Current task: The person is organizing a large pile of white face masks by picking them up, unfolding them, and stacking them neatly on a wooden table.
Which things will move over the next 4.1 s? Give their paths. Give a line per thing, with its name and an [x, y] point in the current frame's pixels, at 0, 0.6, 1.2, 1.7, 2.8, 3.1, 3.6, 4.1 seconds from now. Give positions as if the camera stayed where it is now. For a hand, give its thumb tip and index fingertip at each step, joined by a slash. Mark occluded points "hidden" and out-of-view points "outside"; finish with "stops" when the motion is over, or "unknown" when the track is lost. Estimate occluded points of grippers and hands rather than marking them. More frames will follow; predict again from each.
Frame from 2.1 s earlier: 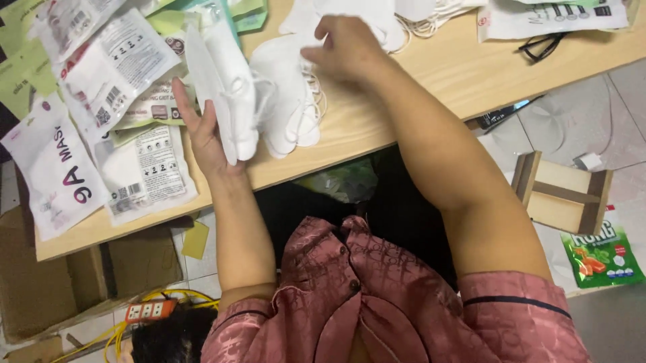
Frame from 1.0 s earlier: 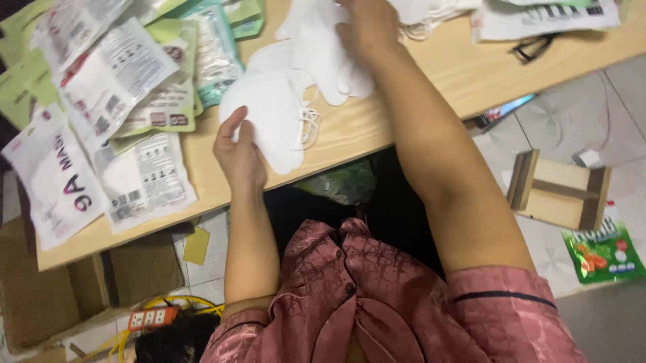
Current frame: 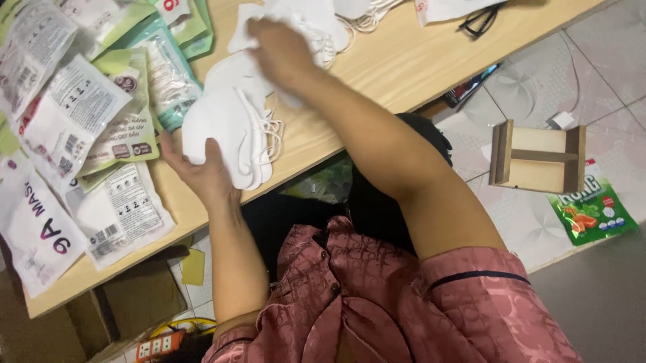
stack of white face masks: [228, 133] [227, 133] [226, 137] [225, 132] [231, 133] [230, 143] [239, 149] [229, 138]
white face mask: hidden [271, 48] [220, 42] [222, 128] hidden hidden hidden hidden
white face mask: hidden hidden hidden hidden [267, 24] [249, 38] [215, 118] [225, 130]
left hand: [212, 146]/[170, 132] [212, 146]/[208, 133] [184, 140]/[207, 132] [209, 147]/[184, 134] [212, 146]/[211, 133] [209, 141]/[211, 134] [213, 138]/[216, 133] [213, 149]/[190, 140]
right hand: [251, 52]/[250, 36] [300, 44]/[292, 13] [254, 3]/[259, 17] [258, 55]/[257, 41] [285, 13]/[287, 11] [269, 25]/[268, 30] [226, 99]/[237, 105] [298, 97]/[292, 55]

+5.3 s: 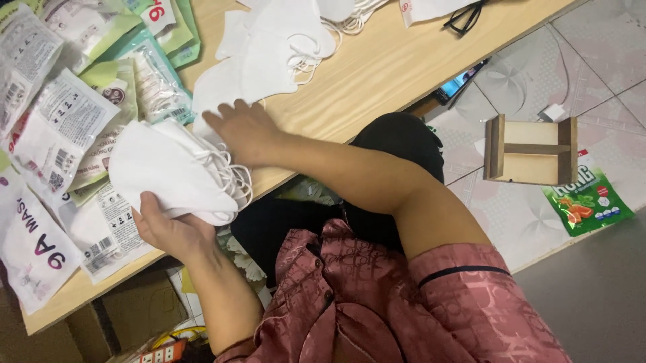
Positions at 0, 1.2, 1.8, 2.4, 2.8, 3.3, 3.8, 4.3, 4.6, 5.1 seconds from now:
stack of white face masks: [174, 171] [201, 165] [195, 161] [195, 161] [214, 166] [209, 158] [218, 154] [231, 84] [231, 86] [235, 97]
white face mask: [278, 50] [232, 71] [179, 148] hidden hidden hidden hidden hidden hidden hidden
white face mask: hidden [205, 103] [205, 103] [218, 91] [155, 94] [183, 154] hidden hidden hidden hidden
white face mask: hidden hidden hidden hidden hidden hidden [261, 30] [247, 11] [250, 11] [208, 20]
left hand: [143, 188]/[142, 188] [183, 182]/[179, 170] [171, 170]/[179, 174] [183, 174]/[134, 182] [178, 174]/[187, 158] [193, 172]/[172, 161] [196, 160]/[194, 150] [192, 77]/[200, 74] [181, 78]/[201, 77] [187, 80]/[209, 79]
right hand: [221, 152]/[211, 115] [249, 51]/[242, 40] [209, 118]/[207, 114] [232, 113]/[228, 104] [204, 112]/[199, 100] [238, 101]/[235, 97] [297, 43]/[292, 39] outside/[279, 2] outside [222, 17]/outside

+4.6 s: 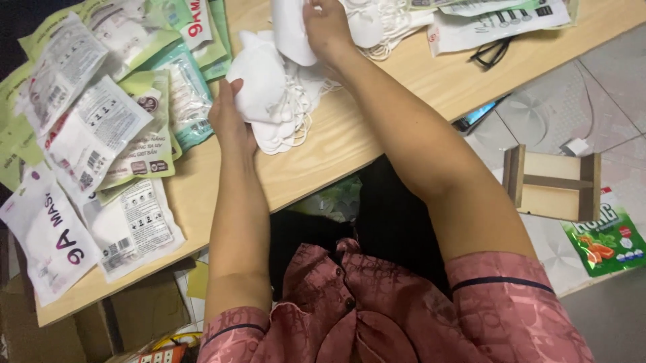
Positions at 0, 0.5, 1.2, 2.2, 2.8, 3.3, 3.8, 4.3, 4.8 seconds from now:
stack of white face masks: [266, 93] [269, 103] [263, 106] [252, 96] [247, 92] [255, 90] [247, 76] [247, 82] [252, 88]
white face mask: [291, 28] [256, 33] [251, 89] [244, 81] hidden hidden hidden hidden hidden
white face mask: hidden hidden hidden [307, 43] [297, 18] [250, 66] [238, 60] hidden hidden
white face mask: hidden hidden hidden hidden hidden [325, 30] [307, 40] [306, 12] [246, 67]
left hand: [224, 83]/[240, 84] [228, 85]/[247, 86] [236, 91]/[239, 85] [228, 88]/[217, 80] [224, 90]/[220, 78] [217, 76]/[222, 71] [228, 83]/[228, 75] [228, 86]/[219, 81] [245, 85]/[234, 77]
right hand: [307, 9]/[302, 3] [268, 31]/[262, 16] [273, 62]/[271, 59] [335, 48]/[336, 36] [322, 23]/[321, 25] [282, 79]/[280, 74] [310, 62]/[319, 44] [323, 16]/[321, 7] [284, 67]/[280, 65]

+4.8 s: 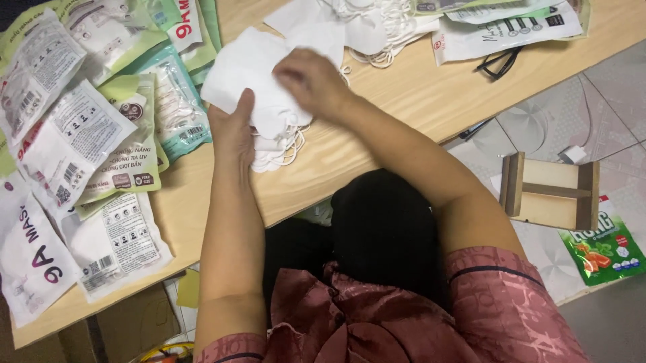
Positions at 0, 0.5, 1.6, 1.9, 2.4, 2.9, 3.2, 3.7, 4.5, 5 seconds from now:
stack of white face masks: [252, 96] [256, 93] [253, 78] [252, 83] [223, 86] [224, 89] [231, 89] [262, 108] [199, 76] [241, 94]
bundle of white face masks: hidden hidden [289, 130] [289, 130] [289, 130] [289, 130] [289, 130] [289, 130] [277, 98] [308, 61]
white face mask: hidden hidden hidden hidden [311, 72] [297, 60] [297, 59] [253, 61] hidden hidden
left hand: [245, 93]/[233, 83] [244, 99]/[190, 76] [228, 92]/[210, 71] [225, 97]/[221, 78] [206, 102]/[199, 87] [206, 103]/[199, 90] [207, 102]/[204, 88] [224, 85]/[239, 81] [184, 96]/[188, 73] [222, 102]/[211, 88]
right hand: [286, 75]/[282, 72] [324, 54]/[330, 11] [308, 74]/[313, 55] [305, 70]/[318, 47] [312, 63]/[329, 45] [304, 101]/[307, 60] [314, 86]/[308, 63] [280, 77]/[269, 64] [274, 100]/[273, 32] [323, 27]/[329, 20]

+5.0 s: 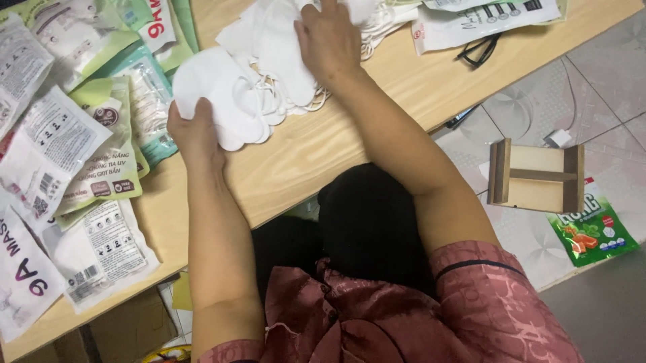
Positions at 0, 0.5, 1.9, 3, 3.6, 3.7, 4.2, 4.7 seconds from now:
stack of white face masks: [222, 96] [226, 97] [237, 111] [231, 107] [239, 110] [239, 105] [243, 103] [248, 110]
white face mask: hidden [279, 39] [255, 46] [230, 101] hidden hidden hidden hidden
white face mask: hidden hidden hidden [272, 31] [232, 87] [235, 83] hidden hidden
white face mask: hidden hidden hidden hidden hidden hidden [291, 50] [251, 74]
left hand: [203, 105]/[191, 91] [210, 105]/[212, 94] [200, 89]/[216, 90] [204, 109]/[188, 88] [218, 102]/[201, 85] [219, 103]/[208, 85] [218, 104]/[218, 89] [207, 86]/[219, 87]
right hand: [302, 23]/[308, 15] [306, 7]/[303, 0] [285, 27]/[287, 22] [301, 28]/[295, 28] [255, 92]/[254, 92] [265, 67]/[263, 67] [310, 53]/[310, 50] [268, 64]/[265, 63]

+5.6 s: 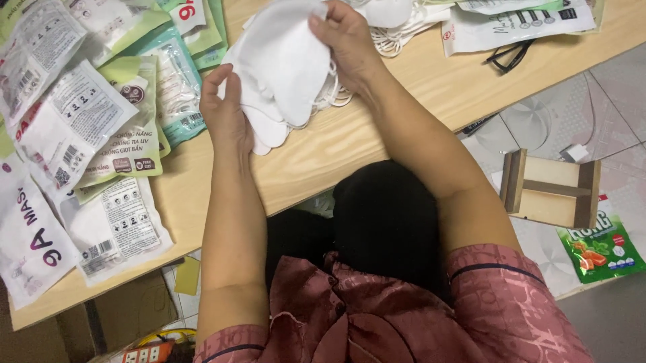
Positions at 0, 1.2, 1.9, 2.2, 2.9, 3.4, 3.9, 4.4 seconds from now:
stack of white face masks: [257, 106] [240, 79] [256, 93] [269, 104] [257, 83] [258, 84] [251, 85] [266, 104]
white face mask: [288, 58] [235, 74] hidden hidden hidden hidden hidden hidden
white face mask: hidden [313, 48] [303, 35] [268, 71] [254, 67] hidden hidden hidden
white face mask: hidden hidden hidden hidden [311, 31] [317, 34] [315, 22] [262, 80]
left hand: [233, 76]/[230, 68] [216, 85]/[191, 59] [231, 92]/[233, 79] [217, 73]/[246, 74] [236, 96]/[212, 68] [231, 78]/[236, 74] [223, 79]/[228, 79] [230, 74]/[247, 82]
right hand: [310, 23]/[310, 15] [322, 36]/[321, 16] [324, 34]/[315, 28] [284, 68]/[277, 62] [337, 61]/[331, 61] [313, 72]/[319, 61] [327, 26]/[322, 16] [278, 81]/[273, 81]

